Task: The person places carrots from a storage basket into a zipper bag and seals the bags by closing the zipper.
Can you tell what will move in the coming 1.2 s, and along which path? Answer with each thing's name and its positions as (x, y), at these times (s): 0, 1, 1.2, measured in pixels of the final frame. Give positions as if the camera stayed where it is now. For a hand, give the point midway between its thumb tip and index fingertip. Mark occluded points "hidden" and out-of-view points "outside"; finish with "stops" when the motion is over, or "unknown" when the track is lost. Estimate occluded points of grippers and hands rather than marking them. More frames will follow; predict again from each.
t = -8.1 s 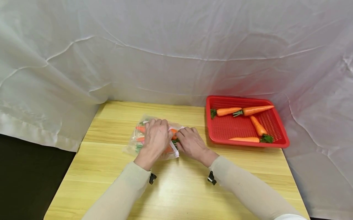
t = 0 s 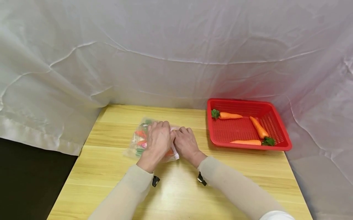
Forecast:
right hand: (174, 137) (198, 130) (208, 124)

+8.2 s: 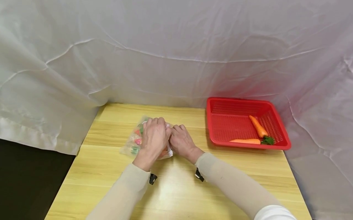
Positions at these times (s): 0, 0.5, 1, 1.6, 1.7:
right hand: (169, 136) (169, 139) (187, 142) (214, 130) (221, 126)

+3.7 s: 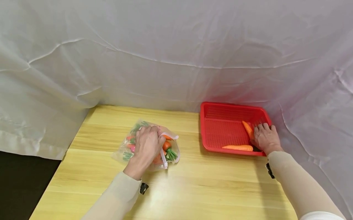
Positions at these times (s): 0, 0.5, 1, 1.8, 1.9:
orange carrot with leafy top: (250, 131) (249, 131) (250, 128) (245, 122) (243, 122)
right hand: (256, 134) (254, 139) (257, 133) (255, 128) (254, 127)

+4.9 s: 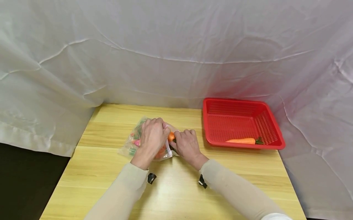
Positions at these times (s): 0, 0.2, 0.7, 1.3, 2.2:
left hand: (166, 129) (166, 129) (166, 129) (166, 129) (157, 128)
right hand: (174, 140) (175, 142) (173, 139) (171, 141) (220, 128)

